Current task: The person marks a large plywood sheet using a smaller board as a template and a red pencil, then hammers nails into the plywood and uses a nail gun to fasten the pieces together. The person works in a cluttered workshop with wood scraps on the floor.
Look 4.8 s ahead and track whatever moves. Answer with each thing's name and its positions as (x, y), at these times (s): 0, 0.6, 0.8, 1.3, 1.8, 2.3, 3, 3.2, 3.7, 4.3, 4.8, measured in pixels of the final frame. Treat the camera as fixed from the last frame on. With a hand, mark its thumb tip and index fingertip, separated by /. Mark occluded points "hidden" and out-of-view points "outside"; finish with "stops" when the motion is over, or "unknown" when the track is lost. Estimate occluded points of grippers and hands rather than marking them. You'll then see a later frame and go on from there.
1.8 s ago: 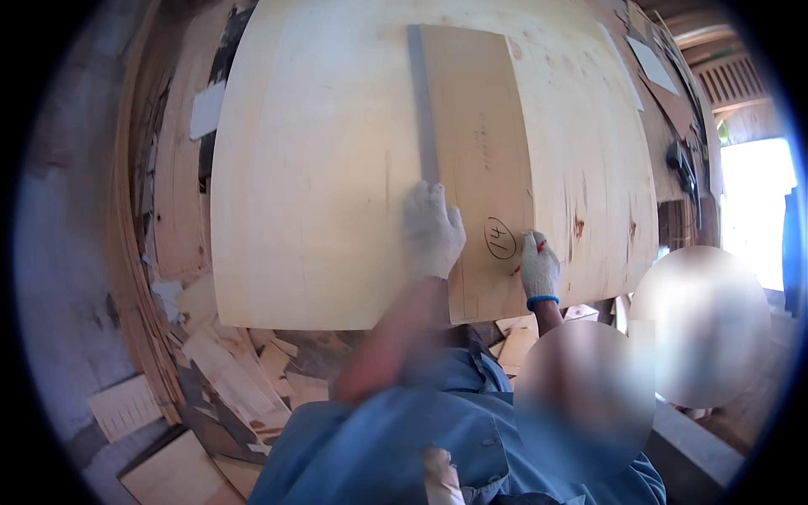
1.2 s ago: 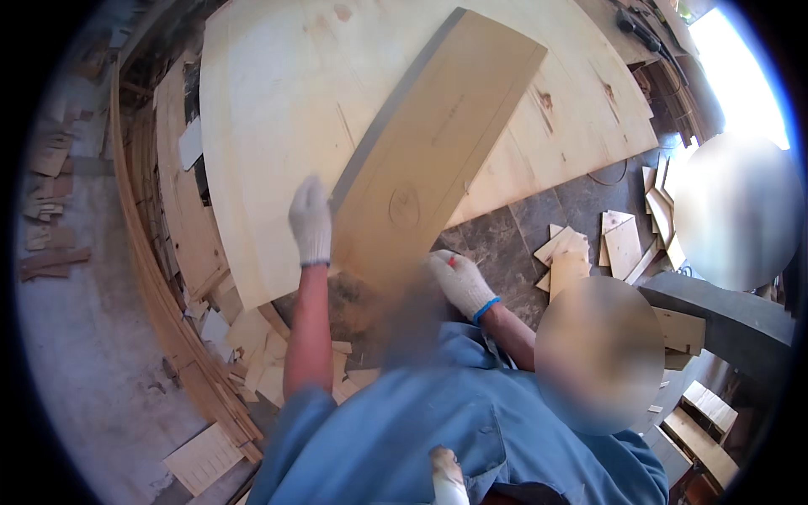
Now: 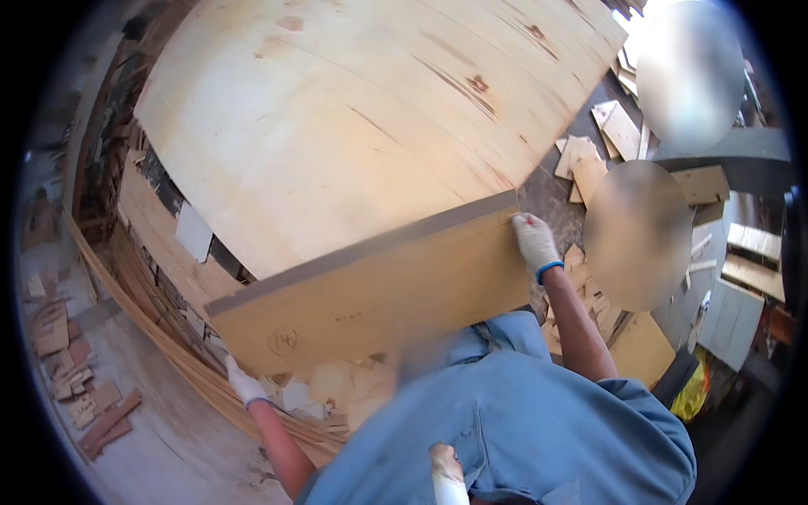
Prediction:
brown template board with gray edge, marked 14: (379, 288) (363, 178) (363, 182) (368, 174) (359, 172) (353, 164) (352, 164) (353, 164) (364, 174) (370, 174) (385, 163)
red pencil: (523, 220) (513, 250) (500, 244) (489, 225) (481, 223) (498, 236) (501, 240) (501, 239) (486, 235) (494, 218) (494, 215)
left hand: (225, 355)/(233, 346) (231, 182)/(224, 173) (272, 174)/(256, 169) (276, 157)/(255, 154) (270, 157)/(251, 154) (280, 162)/(261, 158) (281, 164)/(263, 157) (280, 166)/(262, 159) (271, 157)/(251, 152) (280, 151)/(264, 148) (435, 283)/(430, 247)
right hand: (520, 214)/(515, 223) (501, 242)/(490, 246) (493, 236)/(490, 250) (482, 218)/(485, 235) (477, 218)/(478, 234) (486, 229)/(487, 246) (487, 234)/(493, 252) (488, 231)/(493, 249) (478, 227)/(476, 234) (485, 211)/(481, 226) (487, 207)/(484, 220)

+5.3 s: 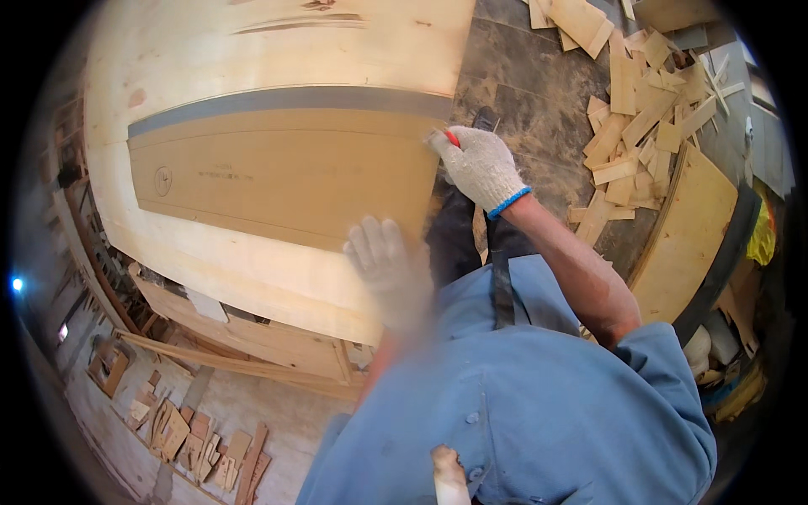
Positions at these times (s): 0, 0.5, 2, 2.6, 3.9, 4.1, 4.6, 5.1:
brown template board with gray edge, marked 14: (280, 162) (282, 160) (282, 164) (258, 165) (257, 164) (255, 165) (260, 164) (266, 163)
red pencil: (451, 138) (469, 132) (214, 81) (174, 127) (172, 126) stops
left hand: (423, 245)/(389, 221) (433, 249)/(400, 216) (431, 247)/(415, 232) (448, 255)/(428, 236) (442, 257)/(426, 237) (439, 253)/(422, 236) (454, 260)/(438, 246) (467, 273)/(447, 238)
right hand: (434, 140)/(441, 148) (449, 136)/(463, 154) (210, 86)/(214, 87) (173, 126)/(168, 116) (171, 124)/(166, 118) (173, 119)/(170, 117) stops

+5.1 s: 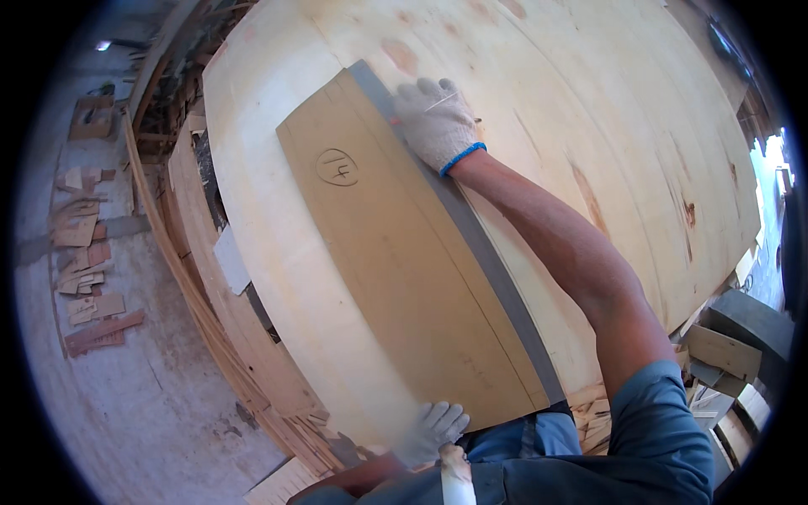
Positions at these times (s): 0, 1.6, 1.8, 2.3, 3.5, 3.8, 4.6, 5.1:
brown template board with gray edge, marked 14: (415, 255) (404, 221) stops
red pencil: (398, 121) (288, 95) (280, 109) (335, 55) (421, 76) (423, 85) (426, 78) (444, 101)
left hand: (453, 444)/(462, 416) (375, 87)/(359, 81) (386, 84)/(362, 80) (374, 88)/(357, 79) (364, 87)/(357, 82) stops
right hand: (407, 116)/(406, 111) (272, 84)/(289, 95) (267, 103)/(281, 111) (321, 56)/(341, 59) (400, 72)/(403, 86) (408, 76)/(406, 88) (408, 68)/(411, 83) (422, 103)/(420, 106)

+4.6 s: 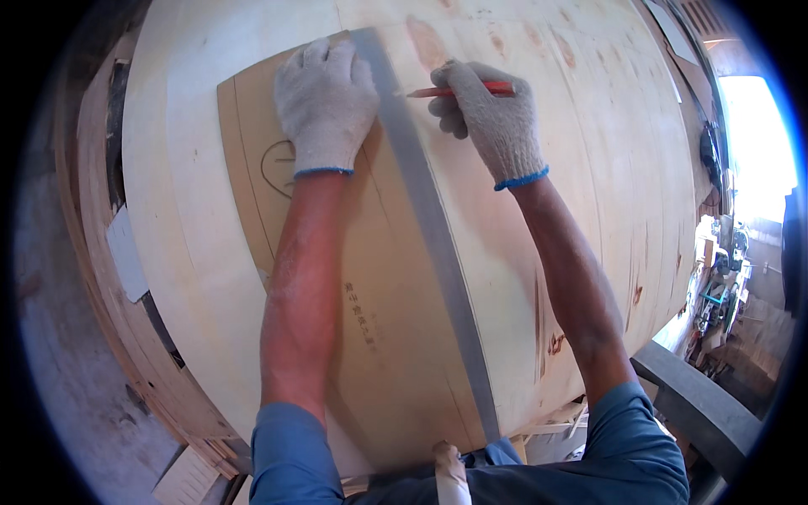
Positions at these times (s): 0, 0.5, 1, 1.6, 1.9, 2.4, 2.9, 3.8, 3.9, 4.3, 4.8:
red pencil: (458, 90) (466, 126) (507, 175) (436, 78) (447, 77) (465, 79) (460, 92) (465, 104) (461, 98) (457, 109) (479, 89)
right hand: (446, 67)/(432, 85) (441, 118)/(430, 117) (497, 166)/(479, 162) (422, 65)/(422, 90) (425, 62)/(421, 85) (446, 57)/(436, 75) (441, 74)/(430, 85) (432, 87)/(422, 89) (430, 89)/(419, 88) (426, 96)/(415, 88) (472, 64)/(447, 73)

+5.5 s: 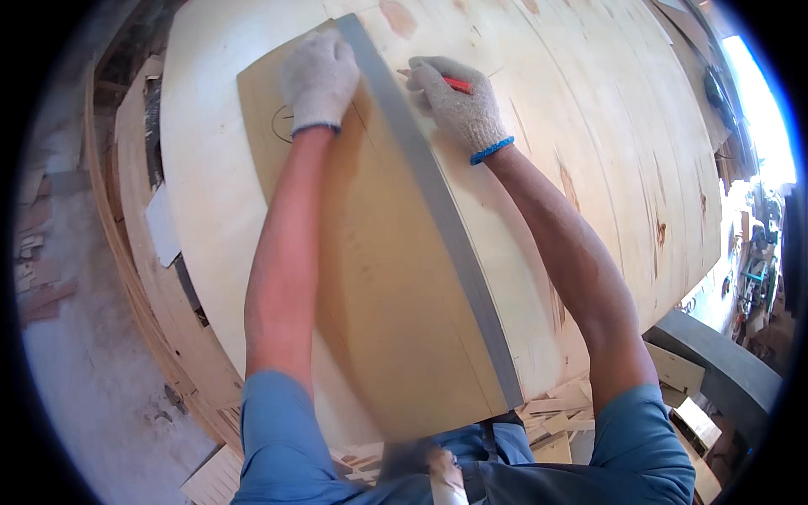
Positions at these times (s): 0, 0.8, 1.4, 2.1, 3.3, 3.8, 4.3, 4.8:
red pencil: (442, 81) (518, 263) (544, 372) (464, 365) (361, 402) (311, 302) (270, 186) (219, 33)
left hand: (339, 42)/(331, 38) (422, 319)/(408, 283) (421, 299)/(411, 281) (423, 294)/(415, 277) (432, 281)/(425, 271) (414, 244)/(388, 223) (383, 221)/(361, 198) (386, 226)/(357, 203)
right hand: (420, 68)/(409, 68) (387, 63)/(383, 76) (524, 362)/(520, 351) (457, 365)/(443, 350) (361, 417)/(380, 405) (297, 297)/(313, 289) (249, 188)/(267, 176) (232, 51)/(250, 50)

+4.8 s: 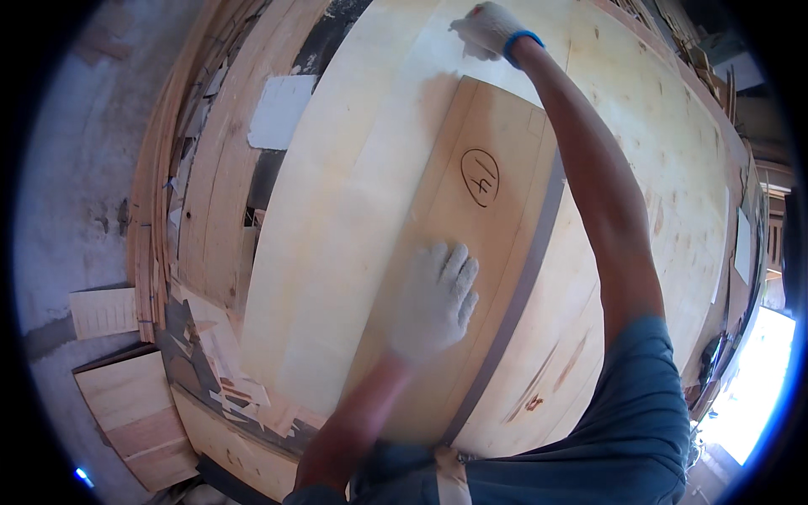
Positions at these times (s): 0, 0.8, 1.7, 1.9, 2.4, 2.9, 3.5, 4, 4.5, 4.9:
brown template board with gray edge, marked 14: (461, 259) (461, 259) (434, 276) (437, 273) (442, 276) (447, 283) (436, 288) (466, 340) (497, 381) (582, 366)
red pencil: (471, 15) (534, 51) (651, 391) (634, 395) (537, 368) (490, 392) (420, 431) (482, 463) (523, 473) (577, 456)
left hand: (471, 292)/(467, 261) (464, 294)/(470, 262) (445, 266)/(452, 242) (448, 266)/(455, 241) (457, 266)/(460, 241) (426, 291)/(429, 267) (334, 341)/(336, 318) (385, 371)/(394, 359) (451, 381)/(456, 366) (562, 365)/(564, 354)
right hand: (464, 40)/(476, 54) (508, 51)/(524, 73) (664, 407)/(660, 386) (654, 404)/(645, 386) (559, 356)/(541, 340) (492, 377)/(483, 366) (406, 419)/(402, 416) (477, 455)/(462, 459) (520, 472)/(508, 471) (577, 454)/(567, 453)

